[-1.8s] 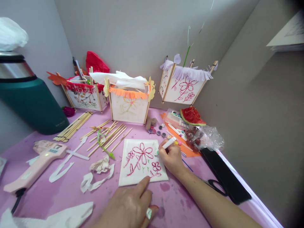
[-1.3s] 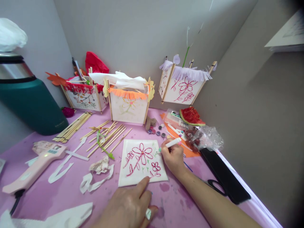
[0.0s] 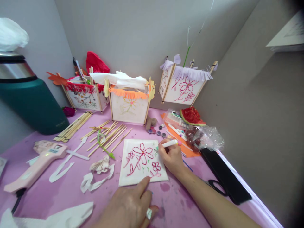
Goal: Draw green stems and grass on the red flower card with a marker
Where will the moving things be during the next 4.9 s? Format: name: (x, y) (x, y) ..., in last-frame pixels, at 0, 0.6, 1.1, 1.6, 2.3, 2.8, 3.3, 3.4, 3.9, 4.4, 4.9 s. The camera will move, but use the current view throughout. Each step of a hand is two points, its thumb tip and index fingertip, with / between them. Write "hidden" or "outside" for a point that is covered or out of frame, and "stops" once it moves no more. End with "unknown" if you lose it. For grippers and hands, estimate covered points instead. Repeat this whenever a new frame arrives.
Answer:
white marker with green tip: (167, 145) (172, 144) (170, 144) (172, 145) (172, 144) (169, 153) (167, 152) (167, 152) (169, 151) (167, 152) (172, 150)
right hand: (161, 145)/(160, 149) (164, 143)/(164, 148) (164, 145)/(164, 149) (165, 146)/(165, 150) (165, 145)/(165, 150) (161, 152)/(162, 157) (160, 152)/(160, 158) (160, 153)/(160, 158) (162, 152)/(162, 157) (161, 152)/(161, 157) (164, 151)/(164, 155)

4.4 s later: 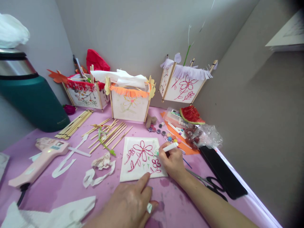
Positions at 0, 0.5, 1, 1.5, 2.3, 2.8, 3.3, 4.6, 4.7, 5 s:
white marker with green tip: (167, 149) (172, 147) (171, 148) (174, 147) (174, 147) (172, 144) (160, 135) (158, 135) stops
left hand: (153, 200)/(149, 200) (152, 200)/(148, 200) (152, 200)/(149, 198) (152, 201)/(149, 198) (162, 221)/(153, 216) (162, 199)/(152, 194) (156, 193)/(150, 186) (155, 194)/(151, 188) stops
right hand: (161, 149)/(161, 154) (164, 148)/(164, 152) (165, 149)/(165, 153) (166, 148)/(166, 152) (166, 145)/(165, 150) (163, 143)/(163, 147) (154, 134)/(153, 139) stops

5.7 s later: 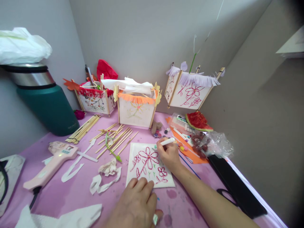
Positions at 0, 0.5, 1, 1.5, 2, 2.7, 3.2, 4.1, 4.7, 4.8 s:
white marker with green tip: (164, 142) (167, 142) (166, 143) (166, 142) (168, 142) (155, 147) (156, 147) (153, 138) (149, 146) (150, 146)
right hand: (159, 143)/(158, 147) (161, 141)/(161, 146) (161, 144)/(160, 147) (161, 142)/(160, 146) (163, 142)/(161, 146) (149, 147)/(148, 149) (150, 148)/(150, 151) (147, 139)/(147, 142) (144, 147)/(143, 150) (144, 147)/(144, 150)

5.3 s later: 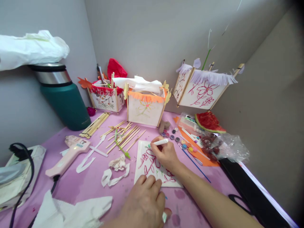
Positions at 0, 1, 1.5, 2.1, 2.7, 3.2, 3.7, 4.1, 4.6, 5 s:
right hand: (153, 144)/(152, 147) (155, 143)/(155, 146) (151, 146)/(151, 148) (152, 146)/(152, 149) (151, 148)/(150, 150) (151, 147)/(151, 149) (152, 147)/(151, 149) (150, 150)/(150, 152) (150, 150)/(150, 152) (155, 145)/(155, 147)

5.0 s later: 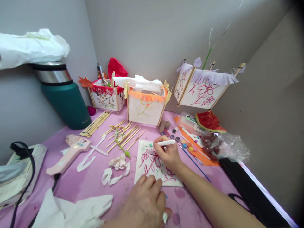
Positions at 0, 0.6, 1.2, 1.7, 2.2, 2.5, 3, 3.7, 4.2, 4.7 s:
white marker with green tip: (163, 144) (182, 130) (173, 152) (164, 158) (162, 159) (164, 158) (168, 155) (173, 164) (168, 168) (167, 170)
white and green marker cap: (165, 217) outside (164, 218) (164, 219) (164, 219) (163, 219) (163, 220) (164, 223) stops
left hand: (172, 207)/(164, 199) (176, 211)/(172, 204) (162, 197)/(165, 192) (163, 198)/(161, 196) (164, 199)/(161, 198) (163, 198)/(160, 198) (163, 199)/(161, 195) (162, 201)/(162, 192) (163, 203)/(161, 195) (163, 203)/(161, 195)
right hand: (155, 144)/(155, 146) (175, 128)/(175, 131) (164, 150)/(164, 153) (156, 158)/(156, 161) (155, 160)/(155, 163) (156, 159)/(156, 162) (159, 155)/(160, 159) (164, 164)/(165, 169) (160, 170)/(160, 173) (160, 171)/(161, 176)

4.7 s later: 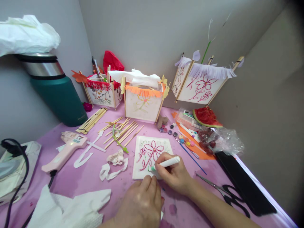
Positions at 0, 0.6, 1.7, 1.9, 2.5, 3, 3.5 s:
white marker with green tip: (165, 164) (167, 162) (167, 162) (172, 159) (177, 163) stops
right hand: (157, 166)/(158, 170) (159, 163)/(159, 166) (159, 163)/(161, 166) (162, 158)/(164, 163) (167, 162)/(168, 167) stops

